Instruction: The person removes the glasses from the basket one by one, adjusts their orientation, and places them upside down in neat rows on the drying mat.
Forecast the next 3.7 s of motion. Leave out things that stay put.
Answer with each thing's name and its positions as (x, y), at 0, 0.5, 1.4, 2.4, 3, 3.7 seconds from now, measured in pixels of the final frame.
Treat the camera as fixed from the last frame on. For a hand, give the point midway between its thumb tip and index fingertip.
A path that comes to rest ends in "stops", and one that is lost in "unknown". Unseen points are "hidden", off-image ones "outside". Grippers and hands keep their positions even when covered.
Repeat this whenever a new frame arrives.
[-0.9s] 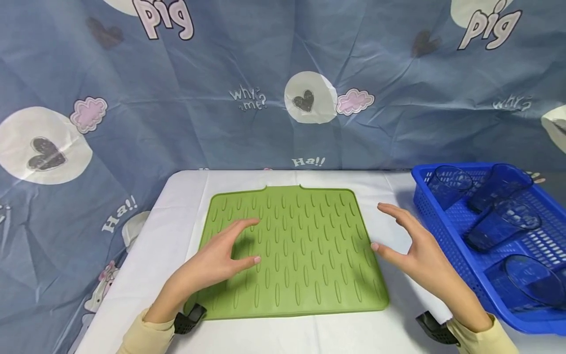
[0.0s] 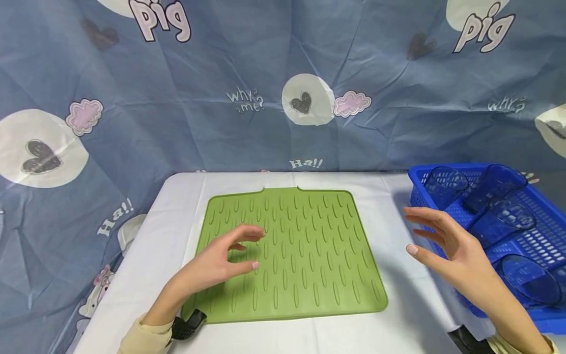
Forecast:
left hand: (257, 248) (256, 249) (256, 251) (257, 254) (254, 252) (243, 248)
right hand: (404, 229) (437, 230) (490, 242) (507, 258) (507, 270) (506, 273)

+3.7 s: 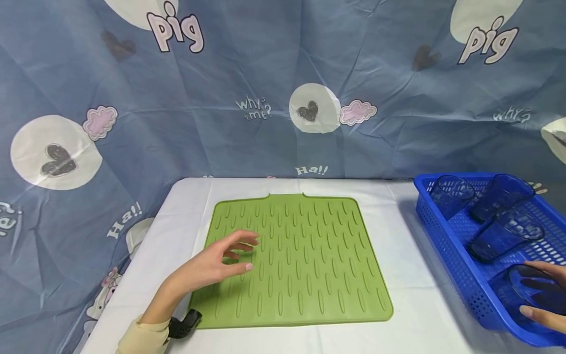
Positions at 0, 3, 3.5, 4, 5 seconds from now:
smoky blue drinking glass: (524, 289) hidden hidden (475, 212) (423, 211)
left hand: (249, 252) (248, 250) (248, 244) (250, 238) (248, 226)

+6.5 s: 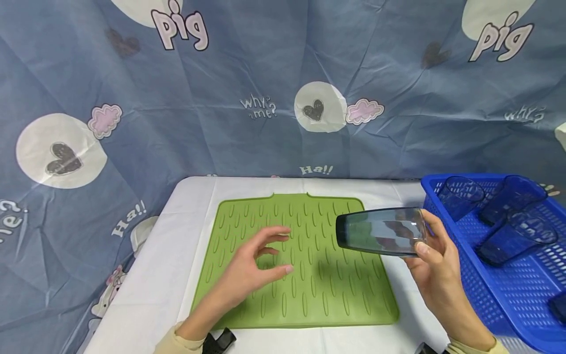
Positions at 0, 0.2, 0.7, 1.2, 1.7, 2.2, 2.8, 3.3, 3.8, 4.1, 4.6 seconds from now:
smoky blue drinking glass: (381, 231) (373, 237) (353, 252) (340, 264) (337, 266) (332, 264) (329, 263) (320, 253) (315, 248) (309, 243) (302, 238)
left hand: (285, 248) (289, 250) (302, 263) (307, 272) (306, 270) (302, 267) (297, 265) (288, 256) (282, 253) (278, 249) (272, 243)
right hand: (408, 226) (400, 230) (380, 244) (366, 255) (363, 256) (359, 256) (355, 258) (360, 255) (370, 248) (374, 242) (382, 236)

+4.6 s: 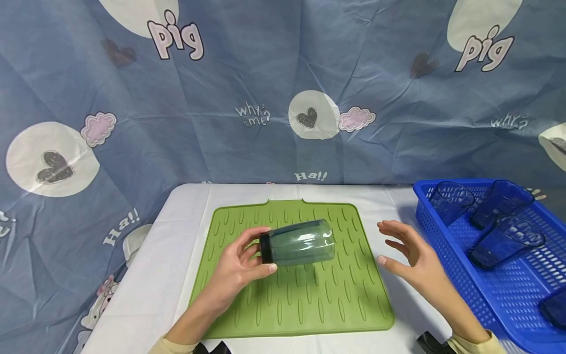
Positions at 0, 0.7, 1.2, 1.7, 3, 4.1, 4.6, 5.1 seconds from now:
smoky blue drinking glass: (297, 244) (283, 235) (274, 231) (264, 227) (243, 227) (222, 220) (220, 214) (224, 214)
left hand: (267, 249) (256, 240) (247, 233) (236, 224) (221, 221) (209, 208) (209, 201) (214, 200)

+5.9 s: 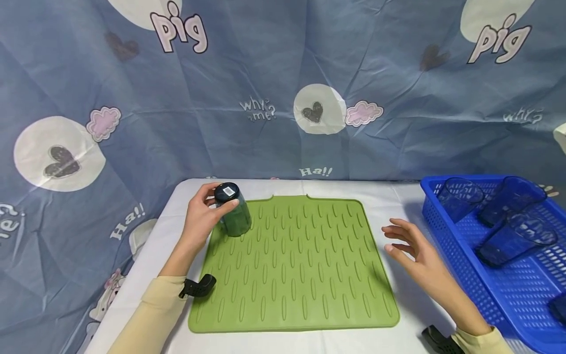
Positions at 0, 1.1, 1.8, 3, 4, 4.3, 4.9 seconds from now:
left hand: (223, 192) (217, 193) (216, 199) (285, 257) stops
right hand: (382, 233) (381, 235) (382, 234) (378, 237) (388, 241) (398, 240) (423, 238)

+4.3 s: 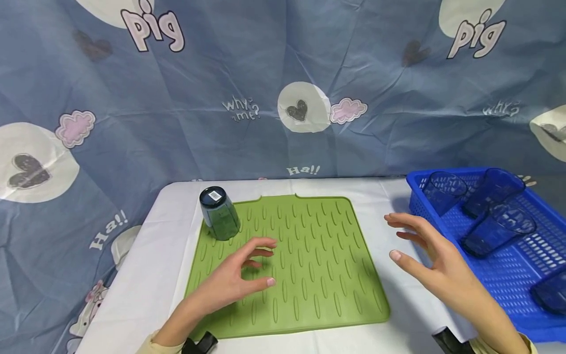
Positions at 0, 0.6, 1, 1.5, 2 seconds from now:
right hand: (385, 238) (410, 234) (428, 234) (449, 228) (464, 231)

